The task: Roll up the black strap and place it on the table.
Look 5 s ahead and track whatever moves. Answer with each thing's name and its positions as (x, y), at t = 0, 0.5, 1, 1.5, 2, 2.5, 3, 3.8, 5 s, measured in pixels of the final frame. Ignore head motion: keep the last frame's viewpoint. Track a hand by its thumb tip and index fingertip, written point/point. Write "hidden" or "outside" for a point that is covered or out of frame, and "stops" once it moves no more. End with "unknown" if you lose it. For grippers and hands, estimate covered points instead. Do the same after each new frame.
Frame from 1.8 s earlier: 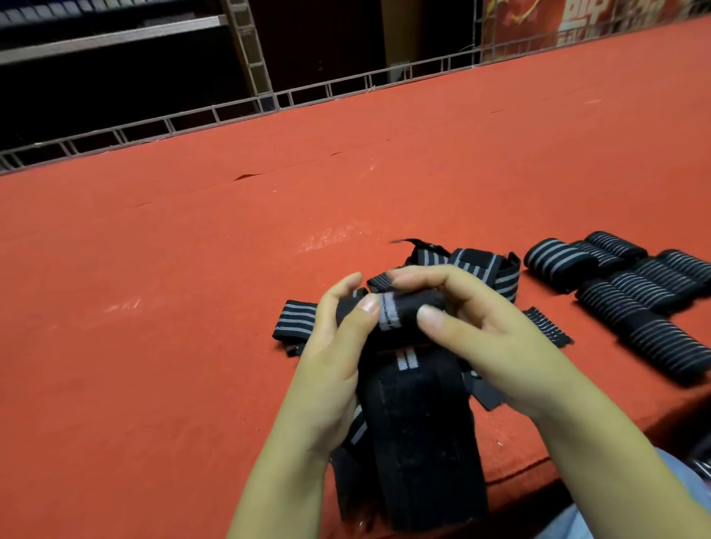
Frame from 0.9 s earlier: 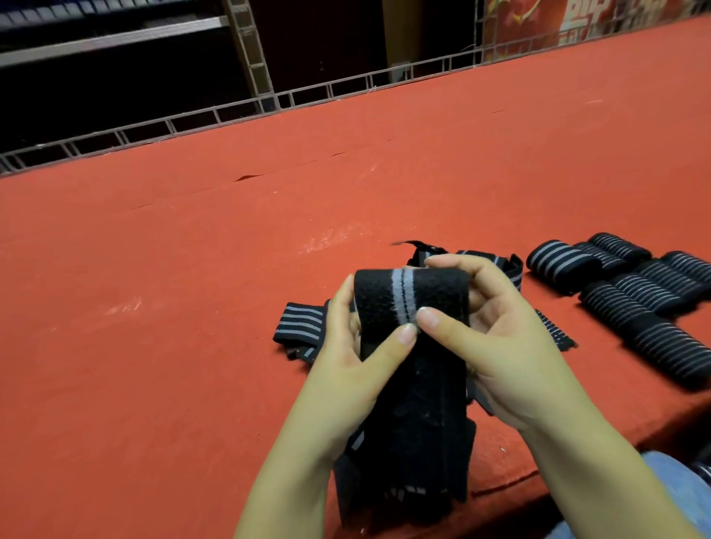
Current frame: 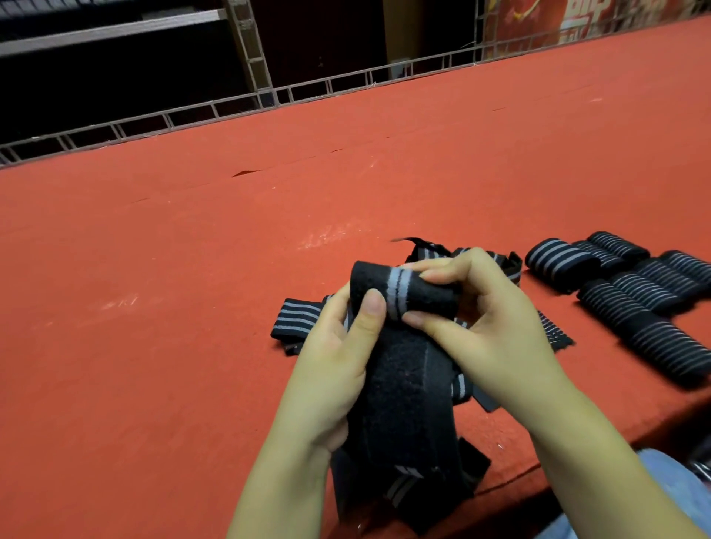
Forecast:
black strap with double grey centre stripe: (402, 333) (400, 341) (398, 326) (396, 329) (418, 302) (393, 336) (399, 332) (402, 342) (393, 340)
left hand: (388, 291)/(395, 281) (369, 314)/(388, 269) (401, 299)/(372, 238) (406, 317)/(334, 237) (406, 331)/(379, 265) (361, 273)/(379, 281) (383, 332)/(373, 254) (404, 333)/(360, 249) (375, 305)/(369, 267)
right hand: (400, 317)/(428, 285) (421, 312)/(418, 302) (420, 313)/(413, 227) (415, 323)/(404, 279) (437, 290)/(455, 242) (404, 327)/(412, 288) (448, 285)/(416, 251) (398, 337)/(405, 279) (405, 350)/(400, 313)

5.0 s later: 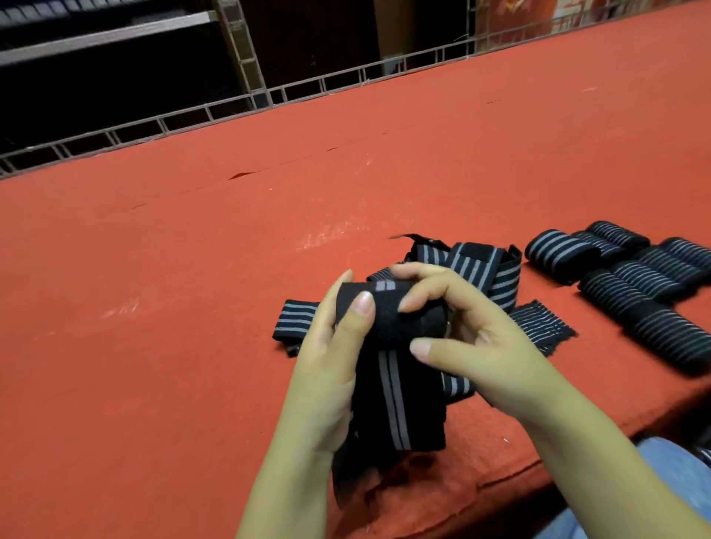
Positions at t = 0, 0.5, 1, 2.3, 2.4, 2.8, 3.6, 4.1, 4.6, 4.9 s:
black strap with double grey centre stripe: (393, 339) (402, 331) (407, 326) (410, 328) (415, 327) (425, 328) (668, 217) (673, 189) (655, 214) (663, 210)
left hand: (374, 304)/(368, 266) (399, 344)/(373, 249) (400, 361)/(382, 257) (364, 285)/(422, 308) (388, 304)/(422, 308) (422, 354)/(415, 287) (534, 280)/(537, 267) (593, 252)/(596, 246) (570, 252)/(573, 248) (546, 244)/(546, 239)
right hand: (406, 348)/(399, 311) (405, 330)/(410, 246) (413, 325)/(404, 285) (416, 343)/(418, 315) (427, 322)/(424, 323) (433, 310)/(410, 272) (668, 225)/(661, 205) (665, 196)/(666, 189) (657, 211)/(663, 209) (605, 209)/(609, 188)

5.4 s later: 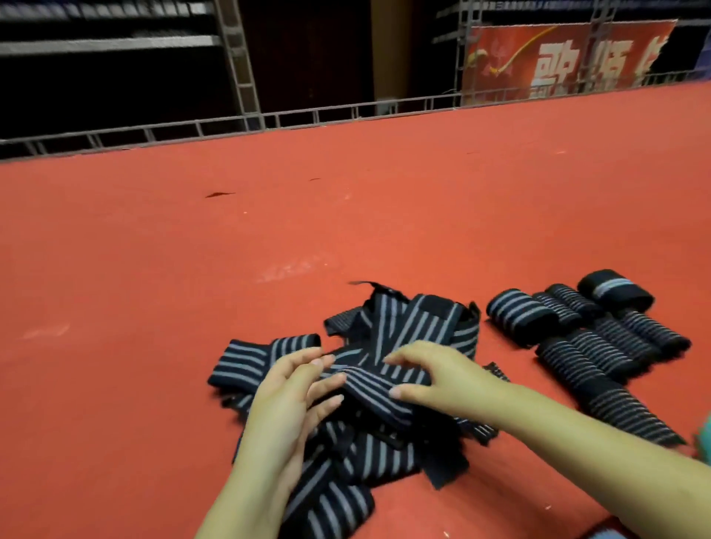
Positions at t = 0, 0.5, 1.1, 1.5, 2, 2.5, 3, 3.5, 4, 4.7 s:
black grey-striped strap with red-fuzzed tab: (372, 391) (347, 407) (294, 349) (273, 155) (373, 251) (343, 398) (356, 412) (324, 411) (287, 485) (298, 478)
black grey-striped strap with black tab: (431, 325) (431, 325) (431, 325) (431, 325) (431, 325) (431, 325) (413, 344) (405, 229) (311, 372) (396, 325)
left hand: (319, 364)/(327, 353) (310, 376)/(308, 351) (284, 292)/(280, 268) outside (340, 171)/(352, 132) (343, 311)/(357, 321) (352, 330)/(367, 337) (288, 314)/(304, 294) (296, 311)/(314, 325) (279, 335)/(304, 346)
right hand: (388, 391)/(381, 356) (357, 375)/(355, 344) (363, 330)/(358, 320) (374, 76)/(368, 70) (366, 70)/(380, 31) (411, 256)/(410, 248) (437, 310)/(448, 297) (426, 201)/(454, 179) (329, 398)/(356, 365) (409, 291)/(431, 272)

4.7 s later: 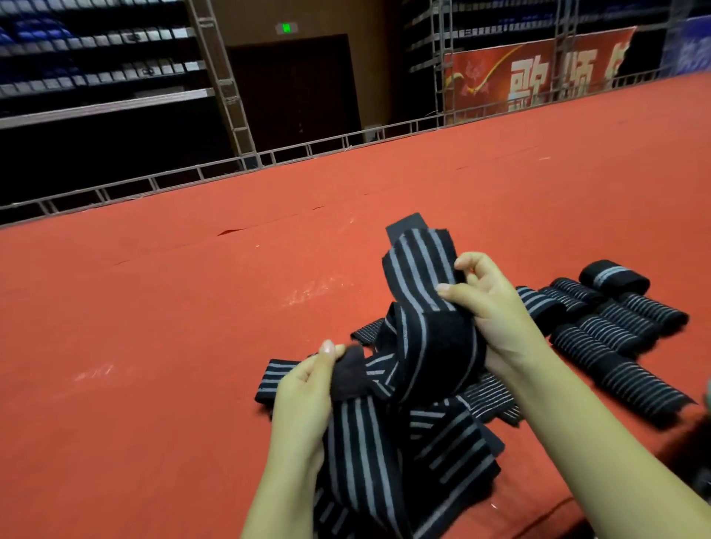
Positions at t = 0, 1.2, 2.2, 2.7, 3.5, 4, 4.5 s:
black grey-striped strap with red-fuzzed tab: (364, 456) (354, 434) (393, 474) (390, 453) (405, 462) (415, 435) (417, 400)
black grey-striped strap with black tab: (431, 317) (459, 490) (426, 493) (428, 490) (421, 480) (422, 469) (424, 435)
left hand: (331, 339)/(354, 346) (331, 342)/(332, 321) (383, 365)/(397, 349) (383, 364)/(400, 359) (386, 363)/(398, 363) (421, 387)/(395, 346) (416, 407)/(447, 381)
right hand: (436, 289)/(453, 271) (454, 284)/(447, 293) (399, 356)/(411, 351) (406, 349)/(411, 353) (410, 344)/(438, 339) (418, 300)/(412, 293) (424, 261)/(424, 254)

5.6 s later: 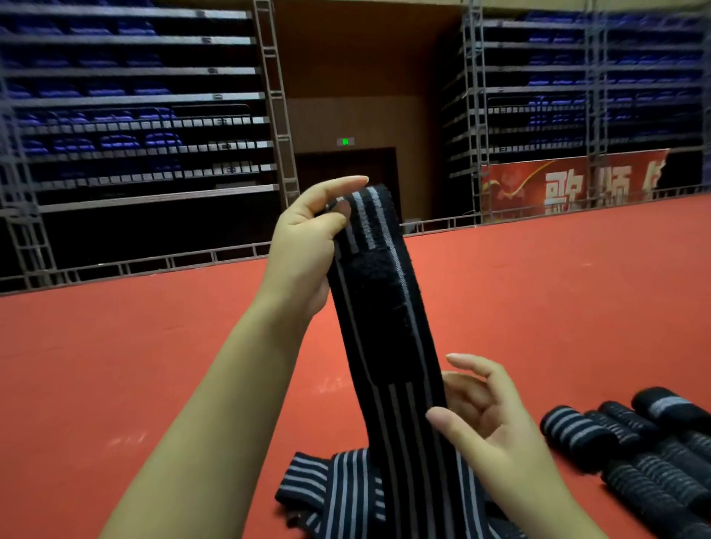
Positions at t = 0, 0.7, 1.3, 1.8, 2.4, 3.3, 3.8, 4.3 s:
black grey-striped strap with red-fuzzed tab: (389, 345) (384, 385) (388, 450) (406, 457) (394, 480) (404, 488) outside outside
black grey-striped strap with black tab: (389, 345) (384, 385) (388, 450) (406, 457) (394, 480) (409, 488) outside outside
left hand: (341, 217)/(368, 185) (362, 212)/(378, 192) (391, 369)/(372, 347) (400, 478)/(361, 402) (336, 392)/(369, 402) (330, 411)/(366, 417) (393, 441)/(396, 432) (420, 482)/(425, 482)
right hand: (422, 412)/(436, 367) (392, 407)/(427, 327) (403, 360)/(394, 353) (400, 367)/(406, 355) (395, 480)/(391, 463) (399, 425)/(423, 414) (405, 451)/(399, 435) (424, 439)/(415, 442)

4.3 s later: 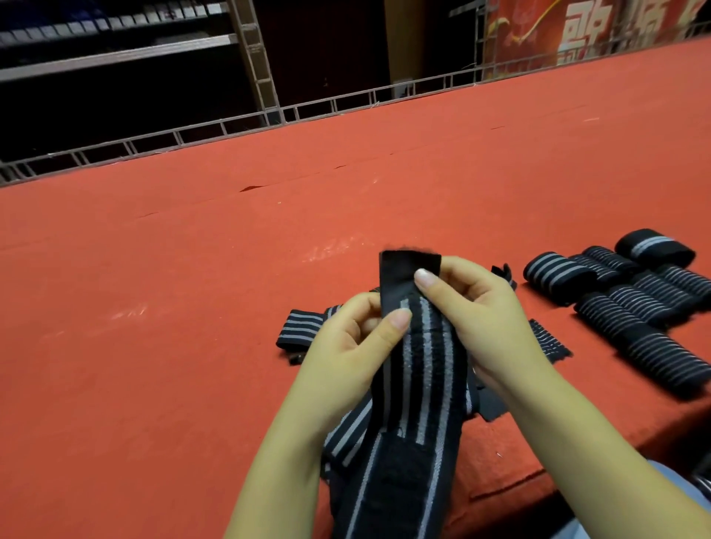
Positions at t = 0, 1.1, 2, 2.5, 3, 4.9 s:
black grey-striped strap with red-fuzzed tab: (413, 395) (396, 404) (405, 372) (417, 353) (409, 356) (397, 349)
black grey-striped strap with black tab: (413, 395) (396, 420) (405, 388) (417, 370) (409, 367) (399, 360)
left hand: (411, 307)/(416, 308) (384, 293)/(387, 300) (410, 304)/(378, 266) (408, 306)/(366, 235) (394, 290)/(379, 260) (381, 302)/(369, 252)
right hand: (416, 270)/(406, 274) (438, 301)/(412, 302) (416, 309)/(418, 279) (416, 284)/(435, 262) (433, 327)/(416, 290) (412, 314)/(397, 277)

